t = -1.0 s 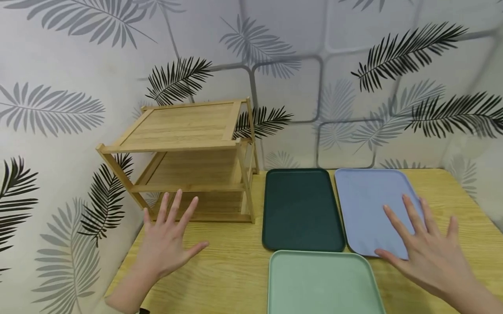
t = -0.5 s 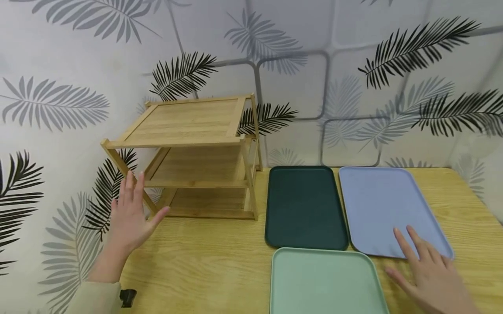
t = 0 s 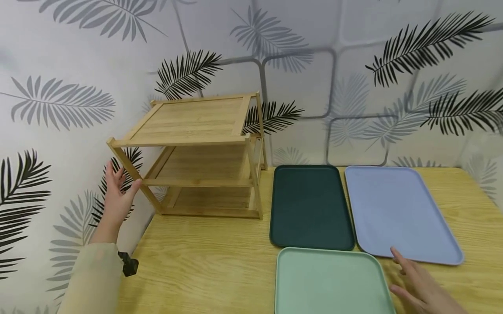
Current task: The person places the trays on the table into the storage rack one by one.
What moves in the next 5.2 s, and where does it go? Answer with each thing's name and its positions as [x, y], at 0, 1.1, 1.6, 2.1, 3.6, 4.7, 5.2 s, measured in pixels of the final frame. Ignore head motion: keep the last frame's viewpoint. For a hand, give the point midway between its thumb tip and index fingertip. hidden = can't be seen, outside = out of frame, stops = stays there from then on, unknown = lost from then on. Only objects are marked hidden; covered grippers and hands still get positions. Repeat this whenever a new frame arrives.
light green tray: [333, 287] [335, 289] [341, 291] [338, 285] [288, 145] [213, 122] [212, 123]
right hand: [379, 254] [369, 260] [370, 258] [373, 257] [345, 123] [264, 107] [264, 114]

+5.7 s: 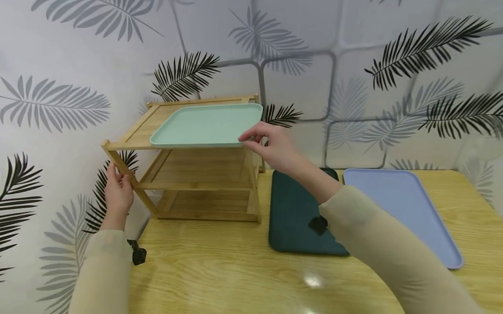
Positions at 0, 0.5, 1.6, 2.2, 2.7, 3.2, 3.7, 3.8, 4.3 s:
light green tray: [209, 125] [197, 121] [190, 119] stops
dark green tray: [307, 210] [307, 210] [307, 210] [307, 210] [314, 212] [310, 227] [306, 236] stops
right hand: [244, 143] [233, 139] [284, 171] [329, 233] [320, 248] [310, 268] [309, 244] [315, 224] [325, 190]

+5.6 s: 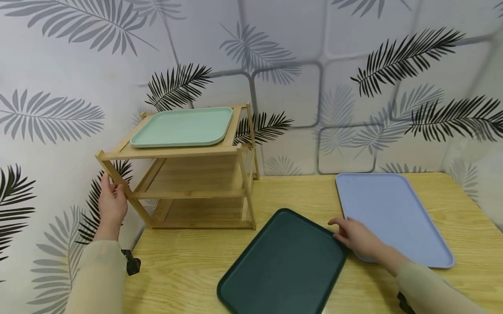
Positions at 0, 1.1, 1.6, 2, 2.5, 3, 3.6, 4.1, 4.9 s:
dark green tray: [286, 266] [278, 264] [279, 263] [280, 262] [281, 260] [273, 259] [238, 250] [216, 240] [193, 236]
right hand: [325, 224] [329, 238] [316, 226] [316, 224] [320, 223] [321, 230] [303, 231] [283, 228] [257, 220]

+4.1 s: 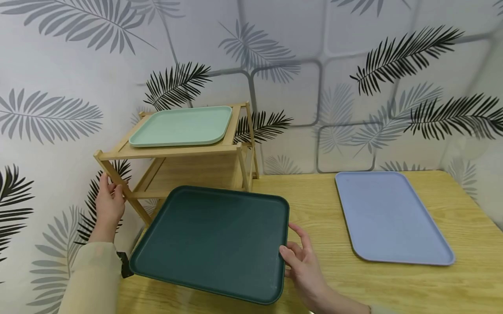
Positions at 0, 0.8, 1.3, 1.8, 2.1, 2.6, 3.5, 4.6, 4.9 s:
dark green tray: [216, 240] [192, 235] [181, 224] [187, 199] [189, 193] [192, 186] [197, 177] [193, 174] [196, 172]
right hand: [283, 227] [257, 219] [243, 205] [242, 193] [241, 197] [238, 206] [232, 203] [232, 191] [231, 189]

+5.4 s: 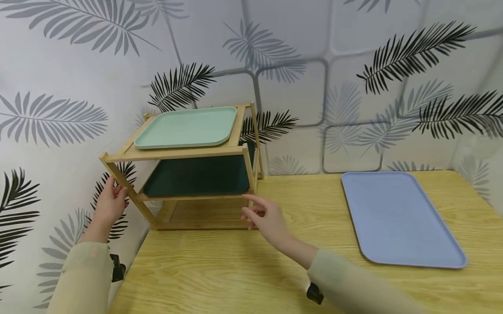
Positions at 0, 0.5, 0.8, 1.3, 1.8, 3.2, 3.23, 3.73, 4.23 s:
lavender blue tray: [396, 216] [396, 216] [396, 216] [396, 216] [395, 218] [344, 237] [344, 237] [342, 240] [340, 249]
right hand: [245, 199] [320, 224] [368, 232] [384, 249] [375, 255] [338, 205] [342, 202] [367, 203] [374, 214]

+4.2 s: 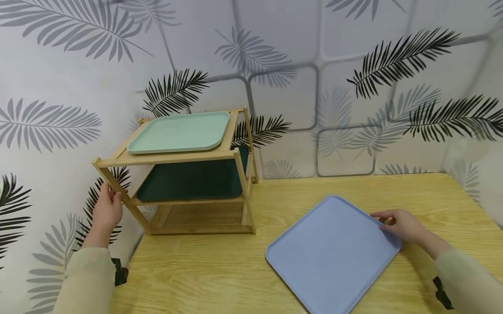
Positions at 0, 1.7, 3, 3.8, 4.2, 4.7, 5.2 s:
lavender blue tray: [334, 252] [308, 273] [217, 269] [194, 250] [197, 237] [198, 226] [198, 225]
right hand: [367, 217] [360, 252] [273, 264] [245, 246] [244, 235] [243, 227] [243, 233]

